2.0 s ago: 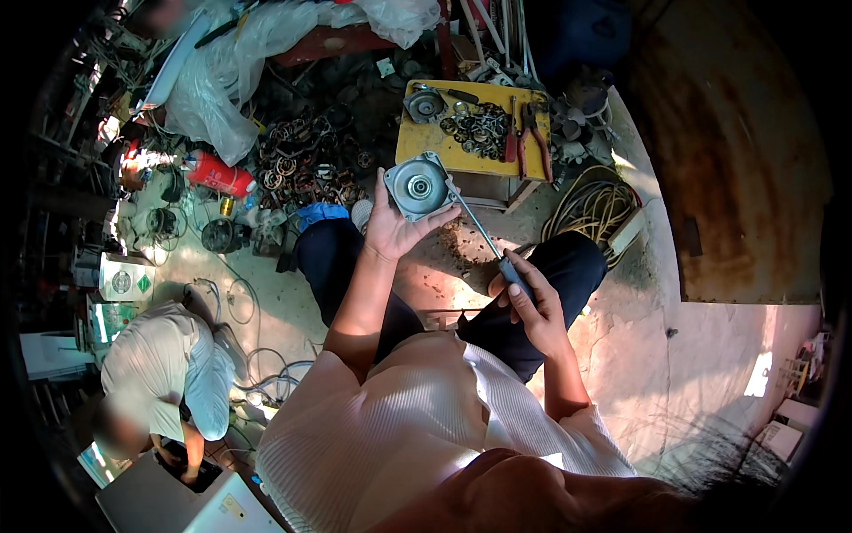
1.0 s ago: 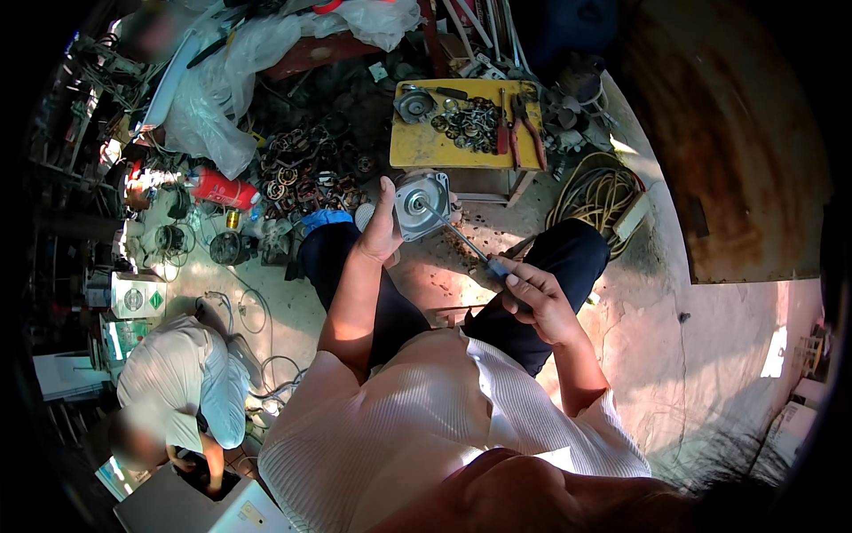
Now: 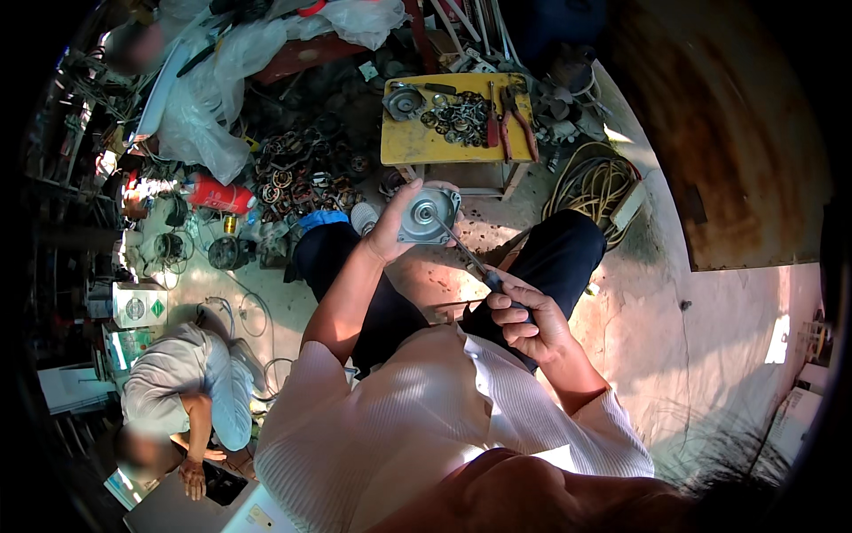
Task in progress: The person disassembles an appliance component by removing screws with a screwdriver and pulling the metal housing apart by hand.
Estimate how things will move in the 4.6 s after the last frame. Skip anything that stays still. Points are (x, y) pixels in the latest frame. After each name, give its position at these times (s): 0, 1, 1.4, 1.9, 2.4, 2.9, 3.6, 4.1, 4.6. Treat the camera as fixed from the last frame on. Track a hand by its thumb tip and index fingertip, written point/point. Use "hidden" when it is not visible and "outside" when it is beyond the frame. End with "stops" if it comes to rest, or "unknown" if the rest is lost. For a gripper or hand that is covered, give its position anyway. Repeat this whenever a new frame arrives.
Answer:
silver metal motor end cover: (427, 215) (434, 222) (413, 205) (417, 207) (422, 204) (429, 200) (414, 205) (419, 203) (420, 215)
long screwdriver with dark gray handle: (482, 269) (461, 250) (470, 257) (473, 259) (471, 264) (464, 260) (467, 261) (472, 261) (472, 271)
left hand: (417, 175)/(456, 189) (417, 193)/(445, 206) (390, 176)/(430, 182) (397, 175)/(441, 181) (402, 168)/(450, 182) (418, 171)/(452, 177) (390, 178)/(429, 183) (391, 175)/(435, 176) (412, 186)/(446, 194)
right hand: (507, 286)/(485, 267) (462, 273)/(459, 253) (481, 263)/(471, 261) (492, 266)/(467, 272) (494, 279)/(467, 273) (472, 272)/(457, 287) (474, 262)/(478, 283) (485, 259)/(484, 282) (484, 273)/(480, 294)

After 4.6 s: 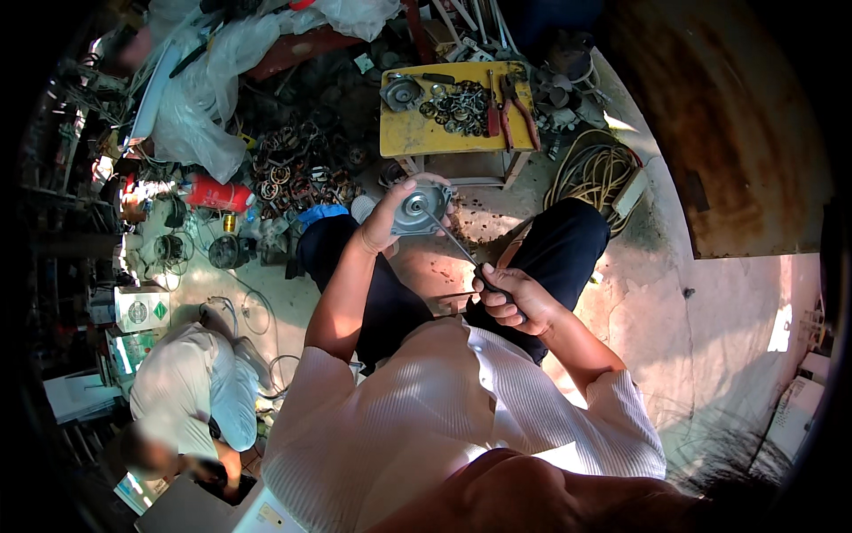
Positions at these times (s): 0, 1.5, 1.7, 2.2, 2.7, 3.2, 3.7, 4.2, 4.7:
silver metal motor end cover: (419, 208) (413, 198) (413, 206) (424, 209) (428, 198) (395, 195) (403, 194) (409, 195) (425, 200)
long screwdriver with dark gray handle: (474, 264) (468, 253) (472, 256) (475, 259) (461, 249) (463, 240) (465, 252) (471, 255) (480, 255)
left hand: (410, 179)/(445, 186) (385, 167)/(431, 167) (391, 172)/(436, 176) (418, 178)/(449, 186) (416, 173)/(437, 180) (367, 172)/(409, 169) (368, 168)/(417, 161) (384, 170)/(430, 164) (410, 167)/(447, 173)
right hand: (486, 265)/(483, 287) (481, 251)/(483, 280) (488, 251)/(491, 281) (486, 259)/(487, 286) (464, 257)/(474, 271) (469, 243)/(473, 262) (477, 249)/(472, 274) (486, 251)/(479, 276) (489, 257)/(484, 280)

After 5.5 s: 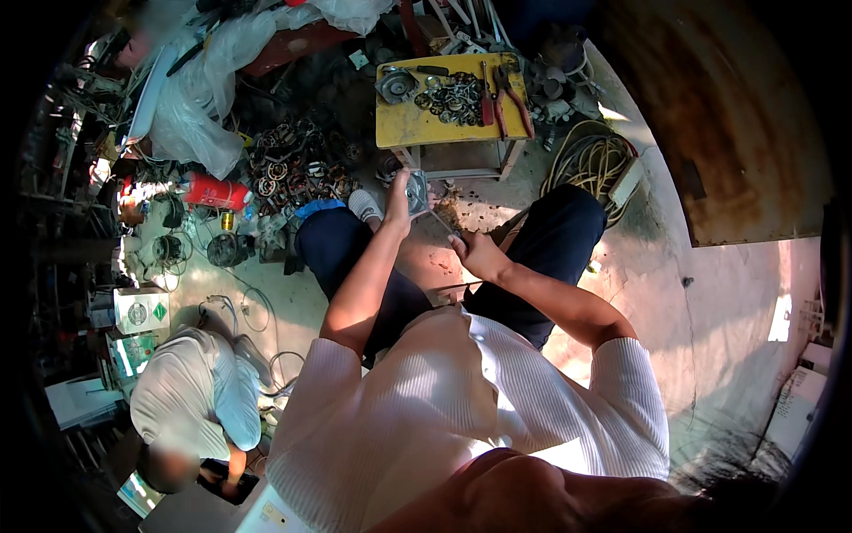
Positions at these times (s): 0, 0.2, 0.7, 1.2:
silver metal motor end cover: (417, 193) (409, 213) (385, 175) (391, 173)
long screwdriver with dark gray handle: (451, 235) (457, 238) (470, 209) (467, 212)
left hand: (405, 169)/(423, 178) (392, 183)/(418, 194) (356, 149)/(401, 149) (356, 147)/(405, 141)
right hand: (453, 239)/(465, 248) (456, 241)/(468, 237) (482, 212)/(477, 220) (481, 224)/(470, 221)

